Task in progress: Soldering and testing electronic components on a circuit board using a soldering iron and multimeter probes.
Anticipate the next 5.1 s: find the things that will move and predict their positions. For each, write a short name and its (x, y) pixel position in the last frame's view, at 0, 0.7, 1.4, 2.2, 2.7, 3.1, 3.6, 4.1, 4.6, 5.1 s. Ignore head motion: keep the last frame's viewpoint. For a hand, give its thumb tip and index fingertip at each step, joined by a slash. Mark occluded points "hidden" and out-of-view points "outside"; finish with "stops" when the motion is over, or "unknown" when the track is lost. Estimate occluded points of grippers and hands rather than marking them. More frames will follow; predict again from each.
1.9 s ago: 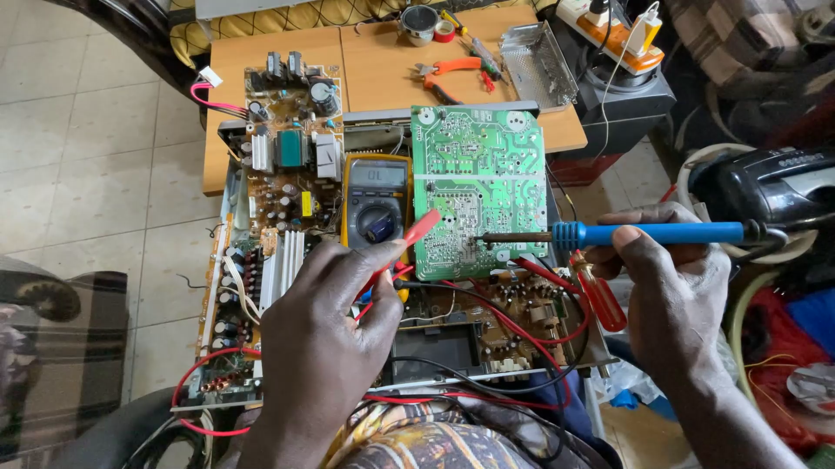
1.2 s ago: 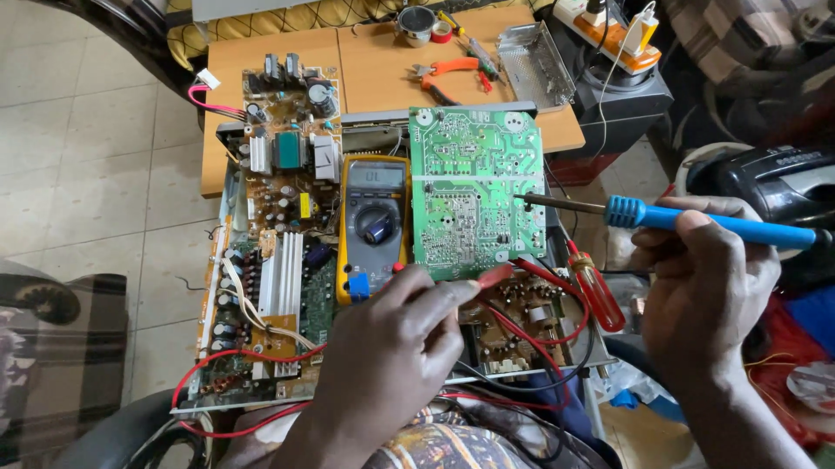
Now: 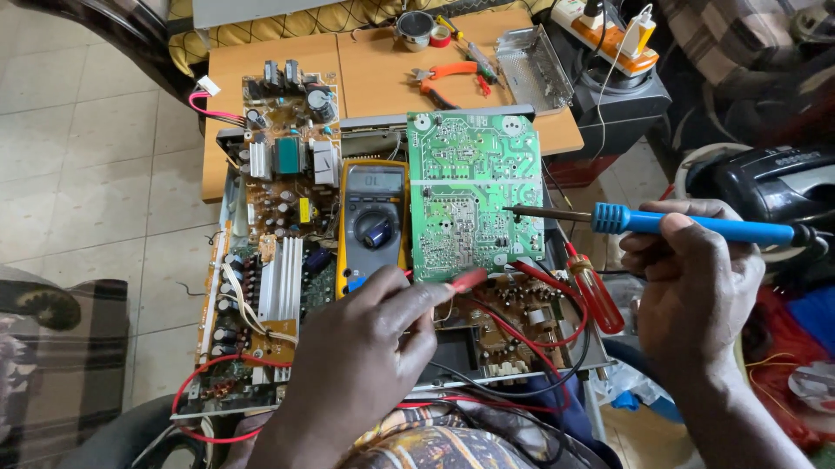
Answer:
blue soldering iron: (646, 223) (665, 213) (658, 215) (657, 213) (640, 222) (603, 239) (594, 242) (593, 241) (592, 242) (657, 221)
red toothbrush: (433, 297) (465, 289) (471, 286) (473, 287) (473, 287) (365, 198) (380, 205) (376, 208) (407, 229) (399, 278)
left hand: (425, 315)/(447, 288) (428, 274)/(465, 246) (430, 274)/(464, 243) (438, 277)/(464, 242) (437, 270)/(455, 257) (394, 227)/(353, 206) (374, 228)/(372, 216) (376, 233)/(369, 205) (405, 249)/(408, 220) (406, 293)/(420, 269)
right hand: (671, 227)/(656, 216) (695, 217)/(675, 208) (687, 219)/(673, 210) (686, 218)/(668, 208) (669, 225)/(645, 216) (616, 235)/(602, 231) (603, 235)/(590, 227) (604, 234)/(591, 226) (602, 234)/(591, 228) (683, 228)/(668, 219)

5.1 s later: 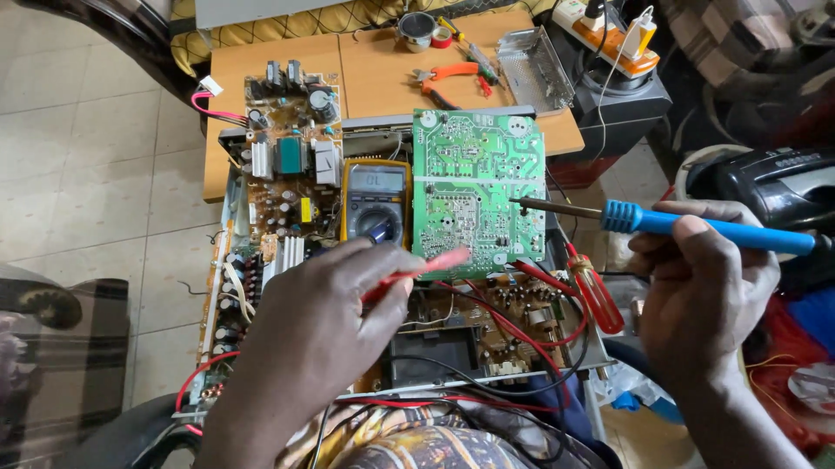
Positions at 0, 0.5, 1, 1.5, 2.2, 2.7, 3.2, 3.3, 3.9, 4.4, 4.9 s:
blue soldering iron: (658, 223) (636, 229) (638, 225) (640, 223) (640, 223) (638, 226) (604, 248) (604, 248) (599, 247) stops
red toothbrush: (401, 278) (380, 307) (414, 304) (401, 241) (398, 274) (398, 270) (382, 244) (374, 241) (367, 236) (365, 228) (391, 242)
left hand: (408, 293)/(421, 269) (377, 323)/(398, 303) (418, 310)/(427, 300) (388, 265)/(388, 273) (434, 273)/(408, 288) (398, 286)/(397, 283) (388, 257)/(377, 212) (371, 257)/(367, 208) (366, 254)/(361, 216) (361, 255)/(350, 207) (382, 266)/(389, 240)
right hand: (683, 230)/(669, 220) (662, 230)/(645, 218) (665, 227)/(645, 219) (667, 224)/(648, 218) (666, 224)/(648, 218) (665, 225)/(643, 216) (617, 244)/(602, 238) (617, 243)/(602, 237) (609, 242)/(596, 235) stops

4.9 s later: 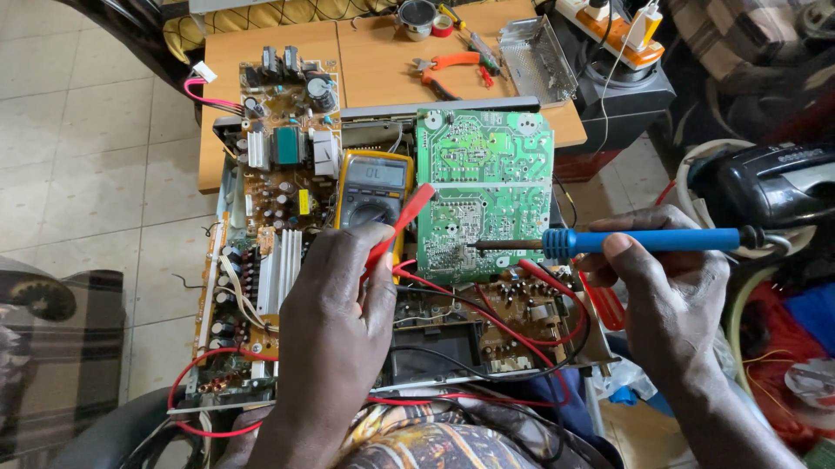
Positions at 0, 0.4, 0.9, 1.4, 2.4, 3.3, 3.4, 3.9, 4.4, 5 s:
blue soldering iron: (600, 242) (599, 245) (652, 213) (667, 211) (672, 215) (657, 222) (662, 221) (648, 225) (651, 226) (658, 223)
red toothbrush: (391, 237) (398, 251) (412, 193) (397, 169) (386, 140) (378, 166) (383, 165) (412, 207) (409, 205) (399, 213)
green circuit board: (484, 197) (484, 197) (482, 198) (480, 194) (483, 167) (481, 153) (482, 155) (476, 178) (477, 172) (471, 184)
left hand: (383, 261)/(390, 235) (397, 268)/(393, 251) (430, 192)/(420, 200) (421, 181)/(419, 192) (418, 152)/(415, 173) (418, 186)/(400, 184) (422, 184)/(408, 177) (437, 242)/(411, 229) (450, 218)/(410, 213) (420, 247)/(405, 252)
right hand: (612, 235)/(599, 231) (609, 237)/(598, 233) (677, 214)/(651, 203) (685, 212)/(663, 206) (700, 216)/(675, 207) (687, 231)/(662, 217) (693, 232)/(667, 215) (678, 232)/(655, 218) (680, 232)/(658, 218) (690, 226)/(668, 214)

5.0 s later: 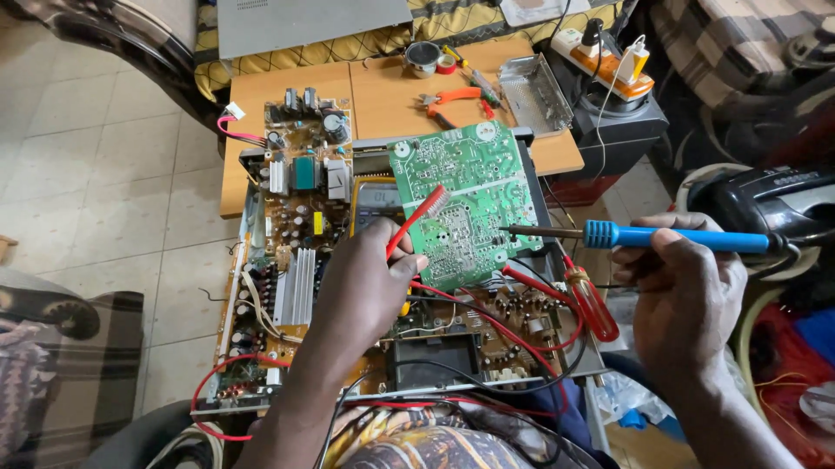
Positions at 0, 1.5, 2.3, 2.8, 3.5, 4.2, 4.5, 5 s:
blue soldering iron: (635, 237) (637, 238) (642, 241) (656, 249) (635, 261) (609, 264) stops
red toothbrush: (403, 231) (402, 174) (398, 180) (432, 250) (433, 260) (387, 251) (384, 252) (396, 260)
left hand: (422, 261)/(408, 266) (435, 252)/(394, 138) (423, 201)/(403, 177) (451, 267)/(421, 276) (443, 280)/(396, 208) (386, 268)/(383, 239) (384, 273)/(382, 241) (395, 280)/(392, 256)
right hand: (662, 239)/(645, 229) (662, 239)/(645, 229) (664, 241)/(647, 234) (682, 251)/(666, 243) (650, 259)/(637, 254) (618, 259)/(610, 252) stops

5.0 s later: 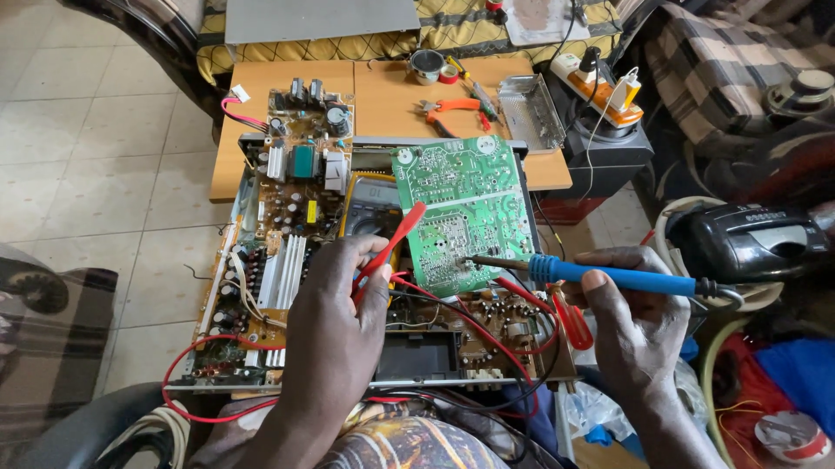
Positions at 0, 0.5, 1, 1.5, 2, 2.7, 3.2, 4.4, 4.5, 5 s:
blue soldering iron: (583, 274) (582, 275) (584, 277) (586, 276) (633, 260) (626, 264) (600, 271) (621, 259) (614, 261) (575, 268)
red toothbrush: (386, 251) (387, 251) (389, 259) (399, 264) (440, 290) (441, 315) (401, 269) (411, 231) (401, 235) (400, 242)
left hand: (384, 270)/(383, 247) (377, 271)/(379, 252) (387, 274)/(387, 258) (395, 279)/(397, 262) (435, 307)/(441, 288) (440, 330)/(446, 315) (398, 287)/(398, 270) (413, 251)/(391, 193) (405, 253)/(391, 200) (397, 264)/(389, 207)
right hand: (591, 268)/(584, 262) (591, 271)/(584, 263) (590, 273)/(586, 262) (594, 271)/(588, 264) (653, 265)/(646, 252) (646, 268)/(638, 257) (613, 269)/(607, 265) (643, 262)/(632, 257) (635, 266)/(627, 258) (583, 266)/(577, 258)

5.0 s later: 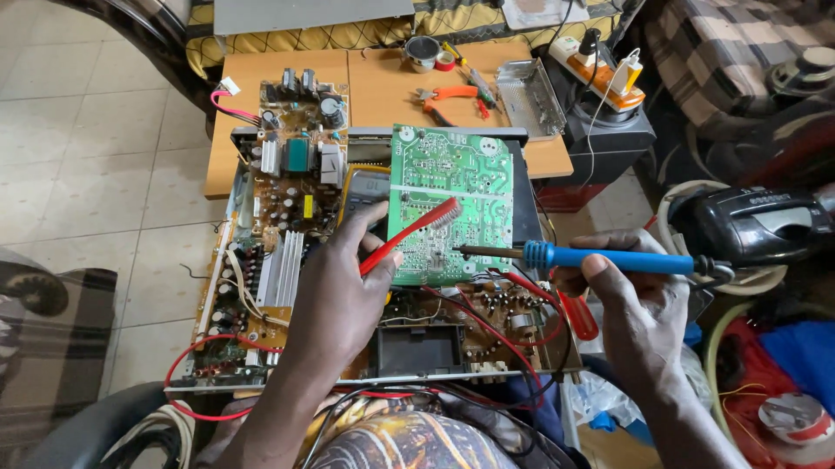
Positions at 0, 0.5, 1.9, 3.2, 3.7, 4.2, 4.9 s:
red toothbrush: (399, 236) (399, 239) (373, 228) (386, 275) (371, 259) stops
left hand: (396, 259)/(386, 200) (397, 258)/(386, 203) (361, 248)/(368, 206) (379, 290)/(385, 279) (361, 270)/(366, 269) (363, 271)/(370, 267) (367, 272)/(371, 265)
right hand: (588, 256)/(581, 247) (575, 259)/(569, 248) (573, 261)/(568, 250) (595, 257)/(586, 245) (572, 264)/(565, 253) stops

